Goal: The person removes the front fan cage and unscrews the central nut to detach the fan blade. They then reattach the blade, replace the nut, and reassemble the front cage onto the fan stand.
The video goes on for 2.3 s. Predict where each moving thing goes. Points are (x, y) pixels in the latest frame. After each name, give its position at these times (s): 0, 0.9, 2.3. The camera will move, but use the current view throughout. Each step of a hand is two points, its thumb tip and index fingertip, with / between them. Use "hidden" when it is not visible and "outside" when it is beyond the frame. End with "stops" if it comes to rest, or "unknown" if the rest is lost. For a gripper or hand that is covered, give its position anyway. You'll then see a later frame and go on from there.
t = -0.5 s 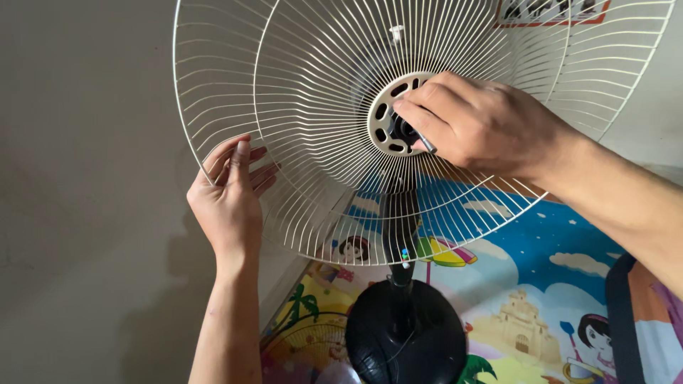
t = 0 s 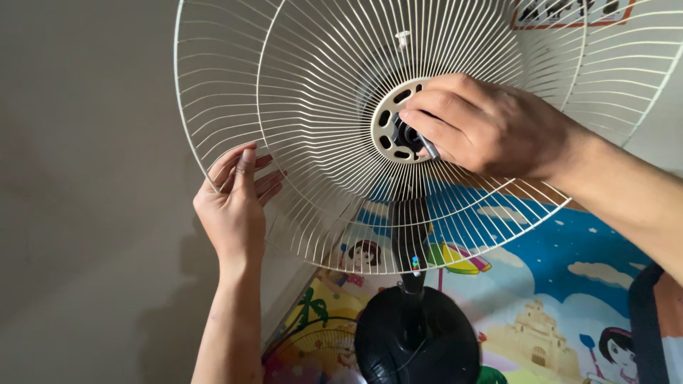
black plastic retaining nut: (412, 131) (411, 126) (396, 97)
left hand: (247, 152)/(253, 142) (247, 153)/(252, 143) (342, 306)/(331, 275)
right hand: (430, 123)/(408, 105) (399, 144)/(436, 85) (544, 195)/(544, 169)

